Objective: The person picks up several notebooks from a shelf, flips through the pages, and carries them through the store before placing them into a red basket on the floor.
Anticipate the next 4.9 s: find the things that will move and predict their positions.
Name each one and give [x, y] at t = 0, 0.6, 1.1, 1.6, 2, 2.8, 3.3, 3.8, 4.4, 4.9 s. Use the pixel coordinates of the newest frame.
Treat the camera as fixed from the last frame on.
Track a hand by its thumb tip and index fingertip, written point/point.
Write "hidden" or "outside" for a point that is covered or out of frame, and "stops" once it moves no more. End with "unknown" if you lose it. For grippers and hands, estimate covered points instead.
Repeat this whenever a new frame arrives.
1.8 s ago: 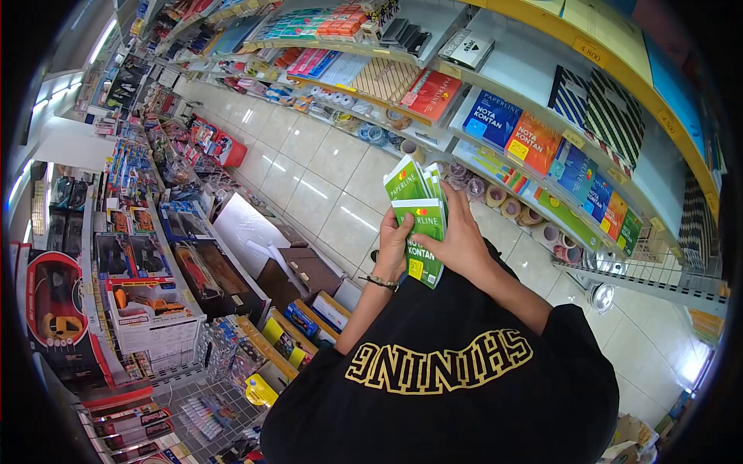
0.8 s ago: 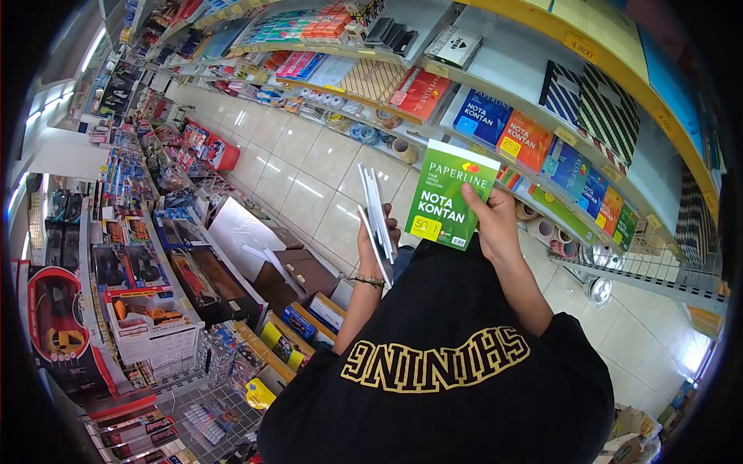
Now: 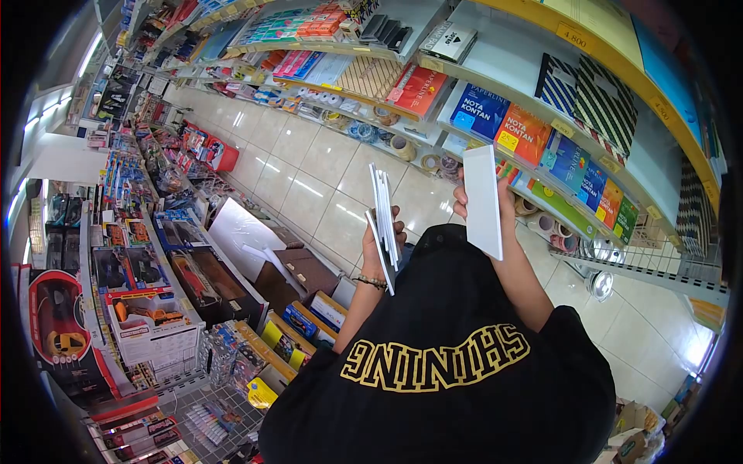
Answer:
green receipt notebook: [483, 202] [452, 209] [446, 209] [492, 202] [463, 199] [484, 192] [456, 198] [472, 198] [440, 214] [475, 215]
right hand: [508, 174]/[468, 157] [477, 174]/[441, 172] [460, 181]/[453, 165] [501, 173]/[462, 166] [504, 167]/[456, 164] [479, 178]/[436, 176] [492, 173]/[444, 169] [480, 186]/[451, 165] [464, 192]/[437, 170] [481, 207]/[445, 168]

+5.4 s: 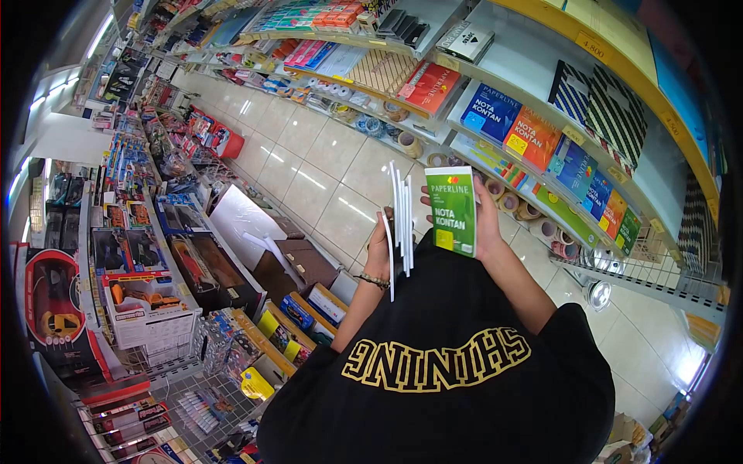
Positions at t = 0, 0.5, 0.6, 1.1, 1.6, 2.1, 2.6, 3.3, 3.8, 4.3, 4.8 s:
stack of green receipt notebooks: [402, 223] [442, 210] [443, 210] [439, 216] [431, 216] [426, 215] [429, 215] [429, 215] [432, 216] [428, 223] [408, 230]
green receipt notebook: [453, 211] [411, 187] [410, 187] [412, 186] hidden hidden hidden hidden hidden hidden hidden
green receipt notebook: hidden [416, 248] [419, 249] [410, 241] [358, 210] [317, 231] [325, 224] [343, 209] [355, 215] [408, 230] hidden
left hand: [378, 212]/[393, 212] [406, 209]/[411, 209] [407, 209]/[412, 211] [392, 201]/[402, 200] [327, 190]/[347, 183] [318, 197]/[334, 198] [328, 195]/[345, 196] [304, 202]/[340, 167] [303, 195]/[362, 173] [401, 212]/[409, 205] [392, 216]/[409, 206]
right hand: [475, 176]/[436, 178] [431, 211]/[427, 203] [430, 210]/[427, 200] [435, 212]/[436, 195] [444, 210]/[444, 191] [440, 212]/[440, 192] [442, 213]/[441, 193] [442, 214]/[442, 194] [443, 213]/[443, 194] [434, 216]/[434, 198] [395, 216]/[408, 176]

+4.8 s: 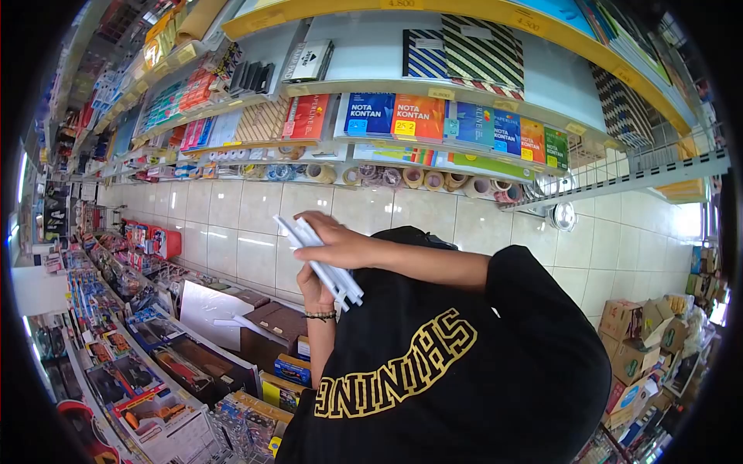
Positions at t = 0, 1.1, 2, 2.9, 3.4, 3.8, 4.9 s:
stack of green receipt notebooks: [322, 262] [314, 259] [348, 299] [309, 270] [302, 265] [301, 274] [277, 288]
left hand: [304, 256]/[318, 238] [294, 249]/[305, 238] [306, 251]/[320, 237] [290, 261]/[309, 247] [284, 259]/[304, 246] [284, 269]/[302, 254] [253, 283]/[270, 264]
right hand: [297, 258]/[296, 216] [308, 197]/[299, 161] [270, 293]/[255, 222] [364, 184]/[365, 162] [507, 142]/[516, 142] [499, 141]/[522, 147] [497, 181]/[505, 183]

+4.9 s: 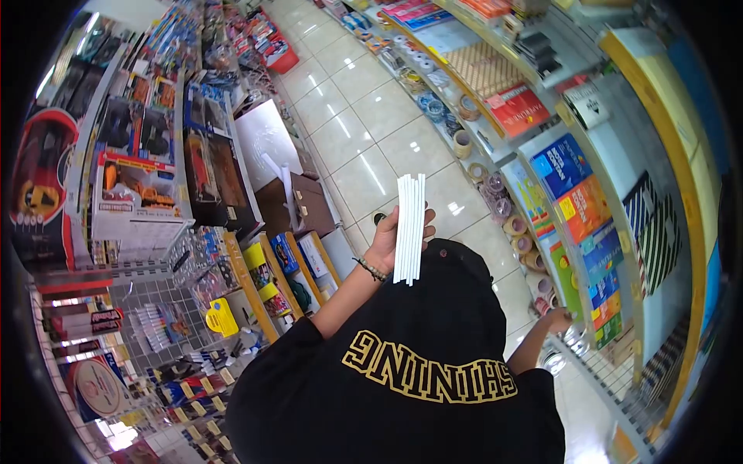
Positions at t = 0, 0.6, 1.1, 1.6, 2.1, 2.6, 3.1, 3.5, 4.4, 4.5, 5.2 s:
stack of green receipt notebooks: [409, 230] [331, 193] [247, 144] [263, 73] [238, 55] [225, 15] outside outside outside stops
left hand: [393, 203]/[424, 206] [314, 183]/[336, 179] [234, 142]/[250, 135] [250, 72]/[265, 69] [229, 58]/[237, 54] [221, 15]/[226, 14] outside outside outside stops
right hand: [567, 306]/[568, 313] [429, 198]/[431, 194] [422, 148]/[422, 155] [407, 126]/[413, 131] [306, 29]/[307, 30] [335, 32]/[338, 34] [320, 1]/[320, 3] outside outside stops

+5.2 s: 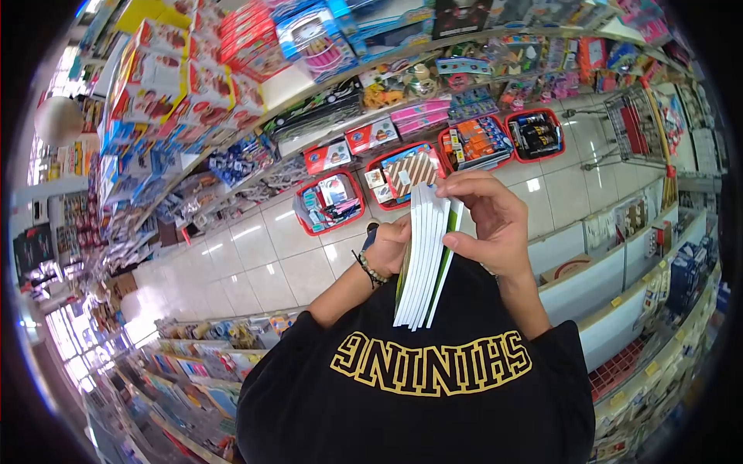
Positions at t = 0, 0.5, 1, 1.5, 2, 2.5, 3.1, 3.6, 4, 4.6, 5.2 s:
stack of green receipt notebooks: [427, 255] [354, 294] [347, 306] [360, 309] [361, 311] [359, 306] [358, 303] [360, 304] [356, 306] [362, 280] [347, 276]
small stack of green receipt notebooks: hidden hidden hidden hidden hidden hidden hidden hidden [368, 325] [383, 312] [398, 268]
left hand: [408, 208]/[443, 204] [333, 266]/[378, 239] [326, 281]/[372, 254] [340, 285]/[388, 254] [344, 283]/[388, 256] [343, 279]/[389, 251] [337, 278]/[390, 251] [342, 275]/[390, 252] [345, 272]/[386, 250] [340, 249]/[376, 245] [325, 252]/[357, 240]
right hand: [445, 241]/[450, 193] [347, 302]/[340, 279] [334, 319]/[330, 302] [359, 320]/[347, 299] [351, 323]/[339, 300] [349, 322]/[337, 296] [349, 313]/[348, 287] [352, 314]/[349, 292] [355, 301]/[364, 293] [405, 289]/[405, 288] [399, 269]/[409, 233]

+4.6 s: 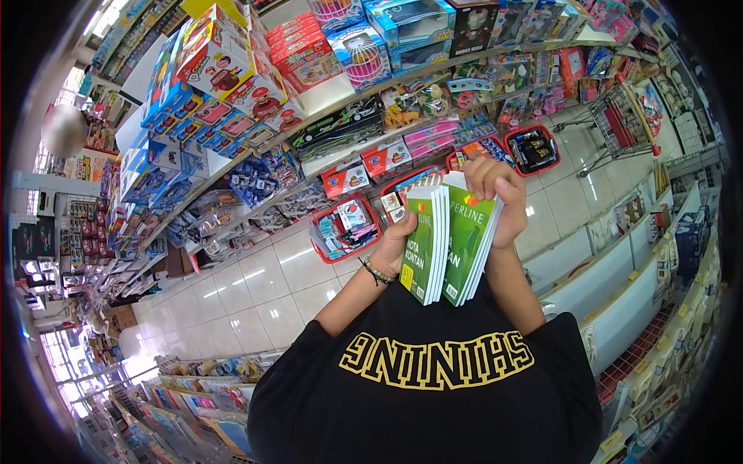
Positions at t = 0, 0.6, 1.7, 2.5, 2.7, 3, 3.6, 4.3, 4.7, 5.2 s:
stack of green receipt notebooks: [425, 245] [407, 248] [408, 211] [413, 200] stops
small stack of green receipt notebooks: [469, 239] [456, 231] [451, 214] [434, 192] stops
left hand: [406, 211]/[436, 208] [389, 219]/[413, 212] [407, 203]/[404, 198] [413, 195]/[403, 193] [414, 196]/[400, 192] [414, 194]/[396, 185] [382, 245]/[366, 234] [349, 296]/[350, 293] [348, 284]/[354, 284] [348, 285]/[356, 290]
right hand: [498, 187]/[493, 198] [464, 221]/[465, 192] [451, 209]/[452, 201] [434, 186]/[438, 174] [435, 187]/[440, 174] [435, 184]/[442, 173] [467, 238]/[474, 233] [431, 263]/[440, 262] [436, 270]/[437, 274] [429, 274]/[436, 267]

